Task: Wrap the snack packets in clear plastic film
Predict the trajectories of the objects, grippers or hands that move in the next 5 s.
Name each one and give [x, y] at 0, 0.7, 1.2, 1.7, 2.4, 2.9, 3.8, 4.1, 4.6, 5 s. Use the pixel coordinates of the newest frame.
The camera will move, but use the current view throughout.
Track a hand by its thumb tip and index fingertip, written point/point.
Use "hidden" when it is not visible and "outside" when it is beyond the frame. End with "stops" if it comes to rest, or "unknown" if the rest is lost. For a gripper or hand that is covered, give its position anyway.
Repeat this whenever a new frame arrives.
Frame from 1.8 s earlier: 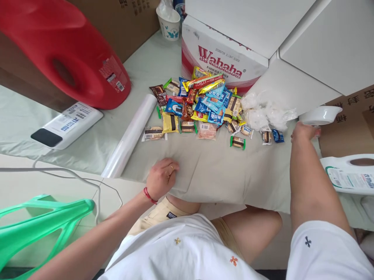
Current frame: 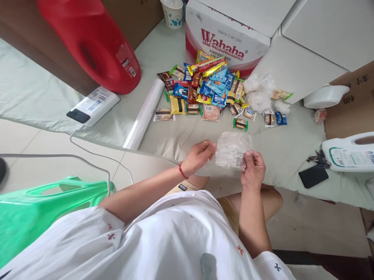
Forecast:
clear plastic film sheet: [233, 150] [228, 154] [235, 156] [222, 153] [230, 159] [216, 152] [219, 145] [217, 145] [216, 149] [216, 149]
green-edged cracker packet: [236, 89] [236, 89] [236, 89] [236, 89] [236, 89] [236, 89] [236, 89] [251, 89] [245, 88] [217, 149]
left hand: [217, 144]/[212, 149] [233, 149]/[224, 153] [201, 138]/[195, 140] [207, 134]/[201, 137] [202, 152]/[197, 155] [211, 133]/[213, 133] [201, 150]/[208, 141] stops
right hand: [247, 152]/[249, 155] [241, 153]/[239, 156] [271, 155]/[270, 160] [219, 156]/[219, 153] [268, 149]/[269, 153] [239, 132]/[241, 135] [240, 92]/[246, 94] [254, 90]/[260, 93] [246, 95]/[255, 100] [223, 151]/[226, 153]

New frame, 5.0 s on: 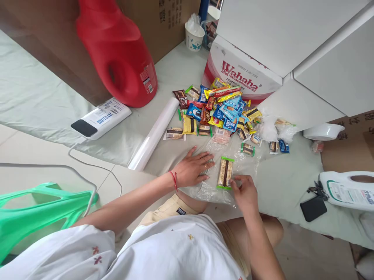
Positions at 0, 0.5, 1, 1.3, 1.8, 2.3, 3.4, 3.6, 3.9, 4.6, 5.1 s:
clear plastic film sheet: [228, 171] [228, 171] [228, 171] [228, 171] [228, 171] [228, 171] [223, 173] [229, 172] [235, 177] [232, 181] [221, 168]
yellow wafer packet: hidden hidden hidden hidden [250, 112] [240, 120] [229, 169] [229, 169] [229, 169] [233, 182] [228, 173]
left hand: [209, 176]/[216, 164] [204, 168]/[209, 161] [205, 168]/[210, 161] [205, 168]/[210, 161] [204, 168]/[210, 161] [204, 168]/[210, 161] [216, 146]/[212, 145] [228, 147]/[226, 147] [233, 160]/[236, 161] [231, 173]/[233, 175] [223, 151]/[222, 143]
right hand: [232, 178]/[235, 179] [231, 115]/[234, 105] [240, 114]/[240, 111] [218, 122]/[219, 117] [237, 129]/[235, 126] [248, 121]/[247, 121] [210, 192]/[206, 189] [236, 195]/[233, 194] [238, 201]/[234, 204] [247, 178]/[248, 181] [220, 184]/[215, 176]

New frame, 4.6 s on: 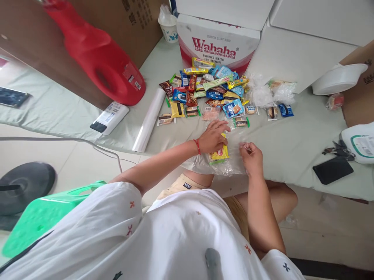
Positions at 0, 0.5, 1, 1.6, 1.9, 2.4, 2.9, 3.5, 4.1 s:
clear plastic film sheet: [228, 154] [213, 144] [215, 143] [219, 147] [221, 152] [215, 144] [218, 153] [217, 148] [217, 146]
yellow wafer packet: [220, 150] [213, 142] [213, 143] [215, 145] [217, 147] [213, 142] [214, 147] [214, 145] [212, 145]
left hand: [222, 144]/[225, 146] [207, 124]/[206, 118] [217, 127]/[212, 121] [215, 148]/[220, 147] [216, 149]/[220, 150] [211, 134]/[212, 136] [211, 154]/[220, 152] [213, 154]/[221, 154] [213, 148]/[215, 132]
right hand: [239, 146]/[241, 150] [212, 156]/[207, 151] [213, 159]/[209, 149] [220, 155]/[220, 155] [231, 132]/[233, 133] [211, 152]/[209, 146] [243, 166]/[241, 156] [217, 155]/[214, 156] [228, 150]/[228, 146]

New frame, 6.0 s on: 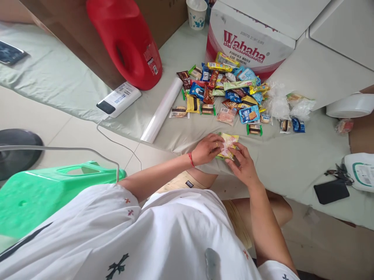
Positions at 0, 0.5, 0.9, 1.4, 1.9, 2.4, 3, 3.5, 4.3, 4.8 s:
clear plastic film sheet: [228, 146] [228, 145] [234, 144] [236, 150] [234, 154] [236, 154] [239, 153] [234, 154] [250, 160] [241, 153]
green-edged cracker packet: hidden hidden hidden hidden hidden hidden hidden hidden [253, 161] [242, 154]
yellow wafer packet: [228, 146] [228, 145] [234, 144] [236, 150] [234, 154] [236, 154] [239, 153] [234, 154] [245, 162] [247, 153]
left hand: [223, 150]/[224, 151] [227, 147]/[222, 138] [233, 143]/[230, 134] [230, 137]/[229, 141] [231, 139]/[227, 145] [240, 165]/[236, 150] [237, 152]/[233, 155] [239, 148]/[236, 150] [242, 156]/[235, 151] [253, 156]/[249, 155]
right hand: [228, 159]/[227, 149] [231, 148]/[238, 145] [231, 148]/[233, 143] [233, 151]/[232, 145] [243, 152]/[235, 147] [247, 151]/[239, 148] [245, 151]/[241, 151] [247, 153]/[238, 155] [253, 166]/[251, 160] [251, 164]/[255, 155]

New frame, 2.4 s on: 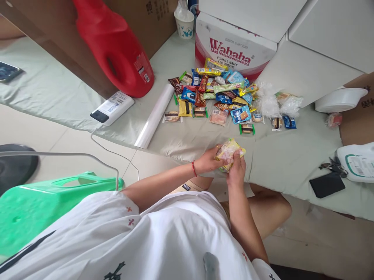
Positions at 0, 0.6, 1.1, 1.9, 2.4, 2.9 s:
clear plastic film sheet: [230, 153] [232, 152] [228, 154] [243, 159] [234, 152] [239, 154]
green-edged cracker packet: hidden hidden hidden [245, 159] [235, 153] [238, 154]
yellow wafer packet: [230, 153] [232, 152] [228, 154] [238, 161] [240, 152] [245, 155]
left hand: [232, 164]/[229, 150] [229, 151]/[227, 154] [230, 147]/[229, 149] [234, 155]/[228, 151] [244, 154]/[241, 153] [244, 154]/[242, 157]
right hand: [239, 149]/[232, 147] [237, 149]/[234, 150] [239, 152]/[231, 154] [245, 164]/[244, 158] [244, 162]/[248, 153] [242, 166]/[241, 159]

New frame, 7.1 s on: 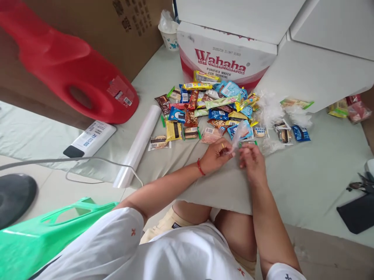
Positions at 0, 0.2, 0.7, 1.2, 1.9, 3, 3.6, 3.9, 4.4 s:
crumpled clear plastic film sheet: [239, 135] [242, 146] [234, 139] [241, 150] [260, 165] [247, 171] [247, 180] [245, 179] [244, 181]
left hand: [240, 155]/[231, 153] [240, 156]/[231, 162] [218, 128]/[214, 137] [223, 133]/[225, 138] [228, 147]/[224, 147] [228, 137]/[221, 142] [228, 147]/[225, 145] [216, 139]/[217, 135] [235, 162]/[238, 155]
right hand: [246, 148]/[245, 148] [237, 151]/[236, 153] [263, 147]/[261, 149] [244, 156]/[243, 155] [284, 181]/[290, 184] [222, 207]/[222, 212] [222, 191]/[222, 180] [201, 208]/[203, 187] [198, 221]/[199, 197]

